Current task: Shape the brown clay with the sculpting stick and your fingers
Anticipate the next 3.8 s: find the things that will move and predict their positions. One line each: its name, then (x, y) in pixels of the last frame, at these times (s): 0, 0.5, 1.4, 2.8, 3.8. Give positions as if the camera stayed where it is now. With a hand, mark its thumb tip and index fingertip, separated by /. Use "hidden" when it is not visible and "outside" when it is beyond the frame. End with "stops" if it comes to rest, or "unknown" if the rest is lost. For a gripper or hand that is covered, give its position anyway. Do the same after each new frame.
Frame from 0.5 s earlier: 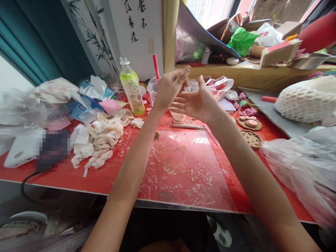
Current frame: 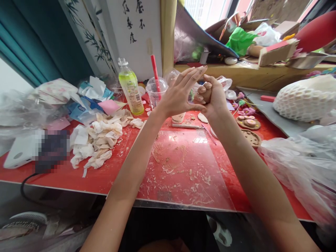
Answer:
brown clay lump: (184, 88) (188, 92) (163, 86) (162, 88) hidden
left hand: (207, 112)/(211, 72) (200, 97)/(195, 93) (161, 54)/(165, 81) (152, 68)/(161, 91) (199, 77)/(198, 87)

